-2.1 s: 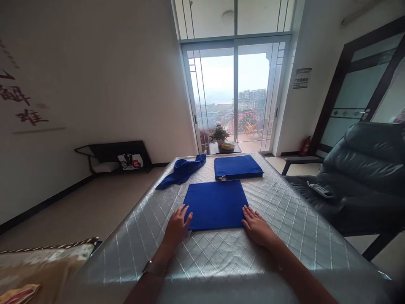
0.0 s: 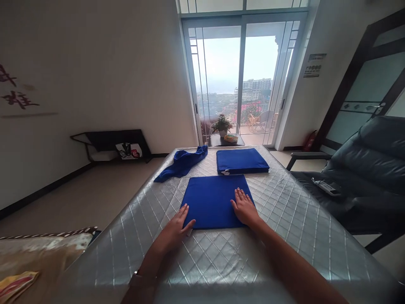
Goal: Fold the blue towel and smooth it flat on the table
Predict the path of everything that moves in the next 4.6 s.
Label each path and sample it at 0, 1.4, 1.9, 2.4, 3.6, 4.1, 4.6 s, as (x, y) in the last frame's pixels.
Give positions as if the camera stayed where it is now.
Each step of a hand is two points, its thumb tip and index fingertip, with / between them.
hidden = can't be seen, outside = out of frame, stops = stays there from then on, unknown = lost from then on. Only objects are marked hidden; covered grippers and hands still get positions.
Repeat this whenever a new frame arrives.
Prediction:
left hand: (194, 222)/(190, 207) (246, 203)/(245, 195) (243, 202)/(238, 193) (242, 202)/(238, 193) (241, 210)/(238, 196) (241, 203)/(238, 191) (238, 203)/(239, 191)
right hand: (232, 200)/(236, 191) (240, 205)/(240, 194) (240, 204)/(240, 193) (239, 205)/(238, 195) (239, 209)/(239, 198) (242, 204)/(239, 194) (242, 203)/(239, 192)

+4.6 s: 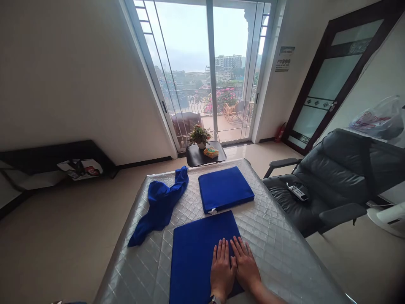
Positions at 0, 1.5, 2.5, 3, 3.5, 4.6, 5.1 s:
left hand: (230, 258)/(230, 241) (232, 258)/(228, 240) (212, 272)/(203, 254) (188, 292)/(176, 274) (211, 281)/(202, 259) (232, 260)/(226, 243) (244, 262)/(235, 242)
right hand: (235, 257)/(230, 241) (233, 257)/(230, 240) (232, 258)/(231, 239) (236, 271)/(234, 249) (236, 271)/(234, 249) (230, 256)/(227, 238) (234, 258)/(230, 241)

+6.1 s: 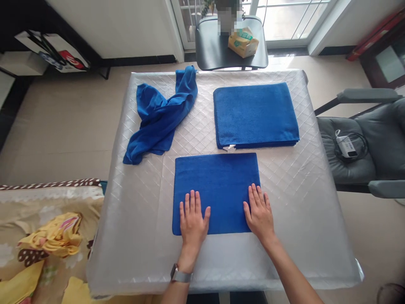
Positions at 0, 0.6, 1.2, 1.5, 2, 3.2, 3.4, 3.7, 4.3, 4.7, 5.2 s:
left hand: (208, 207)/(197, 192) (190, 210)/(177, 196) (227, 202)/(224, 185) (259, 198)/(257, 180) (251, 199)/(243, 179) (188, 198)/(175, 184) (193, 194)/(180, 181) (247, 185)/(243, 168) (230, 183)/(222, 167) (192, 178)/(181, 165) (191, 178)/(177, 165)

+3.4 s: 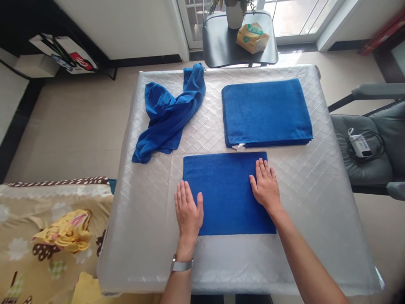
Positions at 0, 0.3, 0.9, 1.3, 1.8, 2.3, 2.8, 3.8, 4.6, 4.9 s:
left hand: (202, 194)/(189, 180) (259, 185)/(254, 168) (240, 183)/(232, 167) (201, 177)/(189, 164) (200, 177)/(186, 164) (206, 171)/(190, 160) (265, 172)/(259, 156) (264, 172)/(258, 156) (252, 178)/(243, 159) (210, 174)/(200, 157)

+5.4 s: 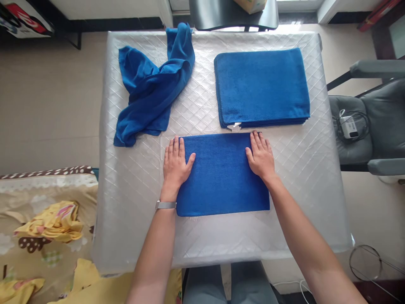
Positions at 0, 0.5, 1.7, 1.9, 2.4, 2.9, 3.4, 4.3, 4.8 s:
left hand: (195, 155)/(182, 138) (194, 154)/(182, 138) (261, 166)/(254, 148) (249, 168)/(242, 150) (191, 171)/(177, 157) (188, 172)/(176, 158) (259, 180)/(256, 162) (195, 184)/(181, 170) (222, 189)/(214, 171)
right hand: (248, 149)/(251, 133) (248, 149)/(251, 132) (251, 164)/(253, 146) (249, 162)/(254, 144) (250, 162)/(254, 144) (251, 179)/(257, 162) (252, 180)/(257, 164) (252, 179)/(258, 163) (249, 196)/(255, 179)

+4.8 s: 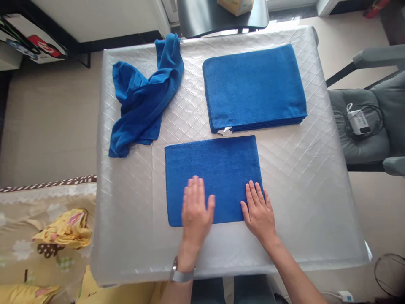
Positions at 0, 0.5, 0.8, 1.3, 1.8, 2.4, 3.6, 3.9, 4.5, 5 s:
left hand: (212, 198)/(202, 179) (254, 209)/(247, 186) (226, 207)/(217, 189) (186, 218)/(171, 203) (241, 218)/(232, 196) (214, 215)/(203, 198) (205, 206)/(192, 190) (262, 195)/(253, 171) (218, 193)/(204, 176) (185, 193)/(166, 180)
right hand: (243, 203)/(247, 186) (246, 203)/(248, 186) (245, 202)/(249, 185) (247, 204)/(250, 187) (247, 216)/(250, 199) (246, 215)/(251, 198) (243, 182)/(249, 164) (245, 183)/(248, 167) (244, 182)/(249, 164) (244, 182)/(248, 163)

